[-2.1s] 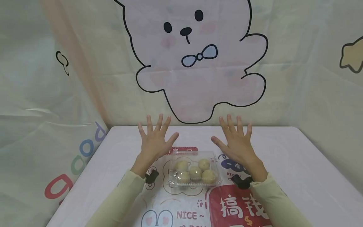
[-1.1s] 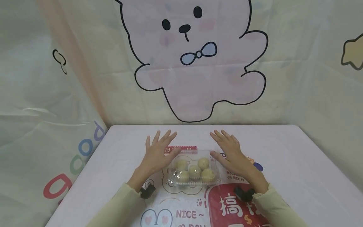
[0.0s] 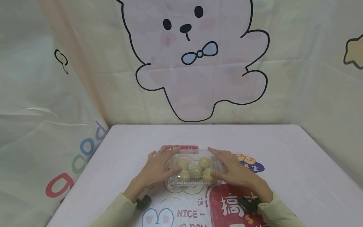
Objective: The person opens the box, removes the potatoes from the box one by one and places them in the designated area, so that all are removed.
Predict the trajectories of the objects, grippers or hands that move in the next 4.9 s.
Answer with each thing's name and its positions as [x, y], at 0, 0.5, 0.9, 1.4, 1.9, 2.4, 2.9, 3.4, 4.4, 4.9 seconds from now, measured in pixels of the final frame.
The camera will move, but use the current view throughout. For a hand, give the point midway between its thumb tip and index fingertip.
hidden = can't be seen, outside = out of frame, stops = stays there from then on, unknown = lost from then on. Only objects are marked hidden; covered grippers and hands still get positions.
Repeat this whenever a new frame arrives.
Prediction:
clear plastic clamshell box: [195, 168] [195, 168] [196, 168] [195, 164] [195, 160] [194, 155] [193, 155] stops
yellow potato: [208, 175] [208, 175] [209, 175] [209, 170] [207, 165] [206, 160] stops
yellow potato: [204, 163] [204, 163] [205, 163] [204, 159] [203, 155] [202, 151] [202, 151] stops
left hand: [183, 159] [184, 168] [184, 169] [184, 165] [183, 160] [183, 155] stops
right hand: [212, 162] [212, 169] [212, 169] [211, 165] [210, 160] [209, 156] stops

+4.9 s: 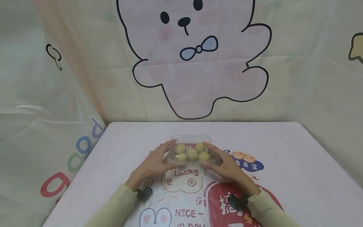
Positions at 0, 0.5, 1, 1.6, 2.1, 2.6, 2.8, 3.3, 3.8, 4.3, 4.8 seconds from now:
right hand: [206, 154] [207, 155] [207, 155] [208, 154] [208, 150] [209, 147] [209, 144] [210, 139] [211, 133] [211, 128] [211, 127]

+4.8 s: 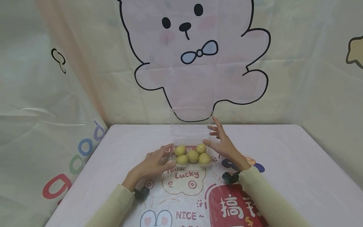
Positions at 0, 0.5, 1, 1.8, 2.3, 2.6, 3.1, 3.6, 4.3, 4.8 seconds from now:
right hand: [211, 129] [210, 130] [210, 132] [214, 142] [209, 153] [207, 157] [204, 158] [202, 158] stops

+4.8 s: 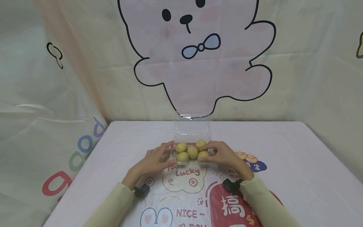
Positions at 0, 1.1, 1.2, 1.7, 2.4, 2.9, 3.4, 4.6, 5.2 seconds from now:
yellow potato: [203, 156] [205, 152] [205, 151] [206, 150] [204, 150] [200, 152] [195, 159] [190, 177] [189, 183]
right hand: [201, 157] [205, 151] [205, 150] [206, 149] [204, 149] [200, 152] [195, 159] [189, 176] [188, 182]

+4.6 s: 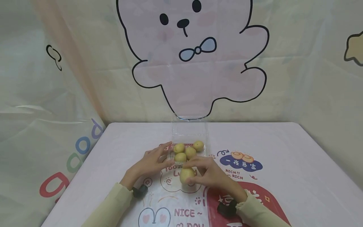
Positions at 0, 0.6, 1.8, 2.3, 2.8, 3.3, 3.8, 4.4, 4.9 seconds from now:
yellow potato: [187, 176] [187, 182] [186, 185] [187, 185] stops
right hand: [186, 176] [185, 182] [185, 185] [185, 185] [186, 186] [186, 185] [188, 178] [194, 163] [193, 154]

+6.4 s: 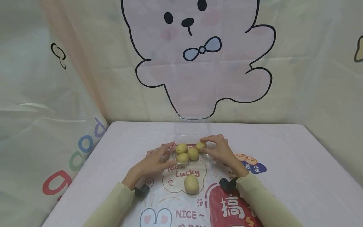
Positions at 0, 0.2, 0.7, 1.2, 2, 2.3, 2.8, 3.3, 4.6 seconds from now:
yellow potato: [201, 147] [201, 148] [202, 149] [202, 148] [202, 148] [203, 149] [204, 150] [204, 151] [209, 146]

